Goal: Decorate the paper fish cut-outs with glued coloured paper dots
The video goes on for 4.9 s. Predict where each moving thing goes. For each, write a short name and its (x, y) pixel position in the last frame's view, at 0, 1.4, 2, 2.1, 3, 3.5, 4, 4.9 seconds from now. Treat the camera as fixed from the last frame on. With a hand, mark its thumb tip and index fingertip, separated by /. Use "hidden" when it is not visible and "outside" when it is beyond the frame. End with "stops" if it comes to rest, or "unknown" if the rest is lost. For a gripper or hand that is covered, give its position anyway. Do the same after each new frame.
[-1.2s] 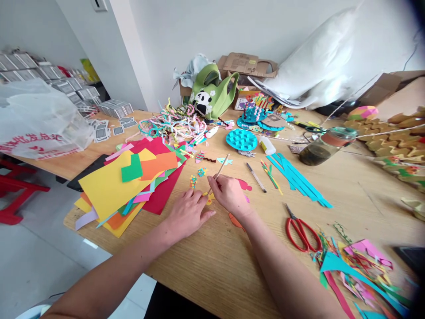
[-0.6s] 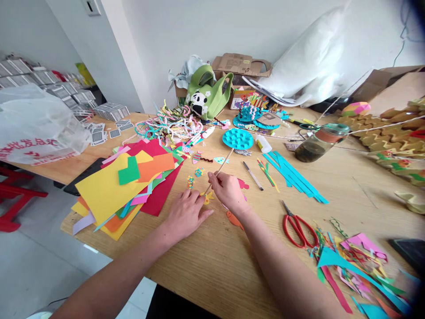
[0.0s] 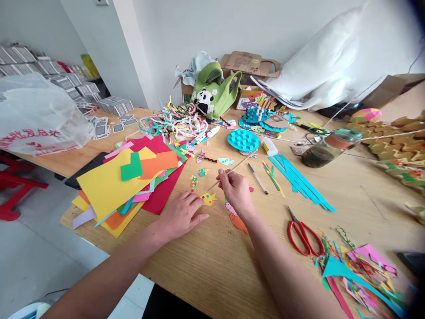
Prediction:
thin wooden stick: (228, 172) (206, 168) (210, 166) (210, 165) (222, 157) (222, 157) (219, 159) (216, 162)
right hand: (219, 169)/(217, 182) (195, 170)/(197, 178) (194, 169)/(195, 178) (196, 167)/(198, 177) (207, 155)/(208, 169) (206, 155)/(209, 170) (203, 161)/(206, 174) (201, 162)/(203, 173)

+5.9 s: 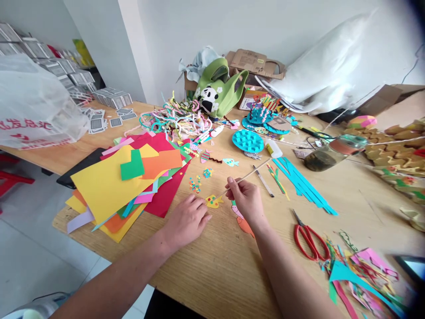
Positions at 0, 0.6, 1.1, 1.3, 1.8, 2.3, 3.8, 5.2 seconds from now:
thin wooden stick: (244, 178) (239, 181) (239, 181) (238, 181) (238, 182) (247, 179) (239, 183) (254, 177)
left hand: (209, 215)/(208, 216) (209, 215)/(207, 216) (209, 215)/(211, 211) (209, 216)/(212, 209) stops
right hand: (228, 177)/(226, 189) (225, 180)/(224, 193) (223, 181)/(222, 193) (223, 181)/(222, 193) (223, 182)/(222, 193) (231, 177)/(227, 188) (226, 182)/(224, 193) (238, 173)/(231, 186)

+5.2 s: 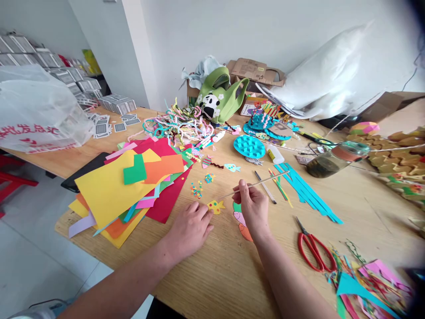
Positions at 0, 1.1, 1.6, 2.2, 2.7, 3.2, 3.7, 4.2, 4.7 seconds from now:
thin wooden stick: (256, 184) (208, 166) (213, 167) (205, 166) (209, 165) (240, 188) (238, 193) stops
right hand: (240, 179)/(233, 192) (198, 167)/(199, 178) (203, 164)/(204, 176) (196, 168)/(199, 180) (198, 164)/(200, 177) (226, 187)/(224, 200) (224, 193)/(224, 205) stops

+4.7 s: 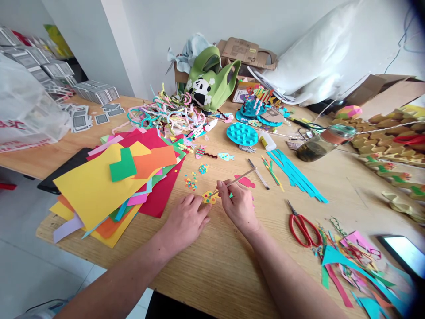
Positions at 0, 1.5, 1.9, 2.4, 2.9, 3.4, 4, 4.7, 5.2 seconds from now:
thin wooden stick: (233, 183) (242, 178) (237, 180) (234, 182) (231, 184) (234, 183) (233, 183) (236, 183) (254, 181)
right hand: (218, 183)/(219, 195) (229, 175)/(224, 186) (225, 179)/(224, 191) (221, 182)/(220, 193) (219, 183)/(219, 193) (222, 181)/(220, 192) (220, 183)/(218, 193) (222, 181)/(219, 193) (240, 173)/(230, 171)

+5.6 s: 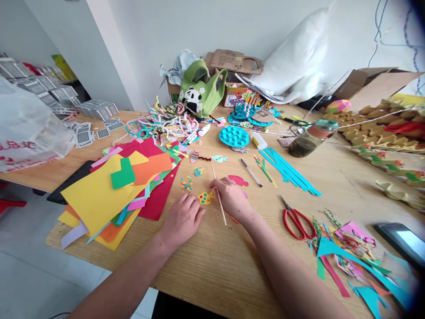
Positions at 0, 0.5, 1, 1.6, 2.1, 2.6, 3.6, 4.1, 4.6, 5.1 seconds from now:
thin wooden stick: (218, 192) (217, 193) (218, 191) (217, 192) (245, 176) (247, 180) (238, 186) (240, 182) (244, 181) (247, 164)
yellow paper fish: (205, 198) (205, 198) (205, 198) (204, 199) (215, 178) (221, 185) (220, 191) (219, 188) (219, 184) (232, 165)
left hand: (202, 209)/(201, 209) (201, 208)/(201, 210) (202, 207)/(201, 210) (201, 207)/(202, 209) (204, 171)/(207, 173) (222, 183)/(217, 185) (222, 187)/(219, 191) (224, 192)/(220, 194) (221, 189)/(218, 191) (217, 183)/(211, 178)
right hand: (215, 189)/(210, 190) (216, 192)/(210, 190) (217, 189)/(211, 188) (216, 193)/(209, 190) (231, 177)/(228, 173) (233, 181)/(230, 177) (225, 189)/(222, 182) (225, 184)/(224, 177) (226, 181)/(226, 175) (240, 165)/(238, 161)

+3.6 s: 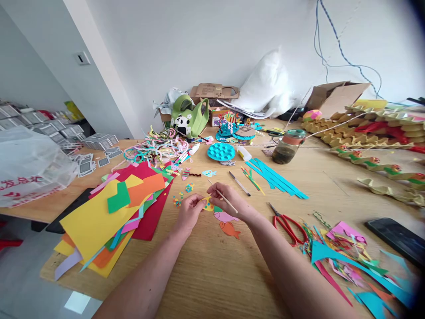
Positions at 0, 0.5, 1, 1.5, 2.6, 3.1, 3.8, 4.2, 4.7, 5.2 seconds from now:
thin wooden stick: (223, 197) (224, 193) (227, 192) (233, 176) (242, 179) (249, 178) (256, 217) (259, 221) (258, 223) (253, 225)
yellow paper fish: (208, 204) (207, 201) (206, 197) (220, 178) (224, 176) stops
left hand: (207, 200)/(206, 203) (210, 204)/(208, 206) (208, 201)/(206, 204) (203, 196)/(199, 193) (204, 198)/(203, 196) (201, 194)/(200, 195) (186, 186)/(185, 182) (183, 186)/(183, 184) (187, 228)/(186, 215) (176, 247)/(173, 235)
right hand: (212, 201)/(209, 195) (210, 196)/(210, 190) (211, 193)/(212, 188) (227, 177)/(225, 174) (241, 179)/(240, 176) (243, 177)/(243, 176) (245, 209)/(237, 212) (247, 213)/(240, 218) (245, 214)/(240, 222) (240, 216)/(236, 220)

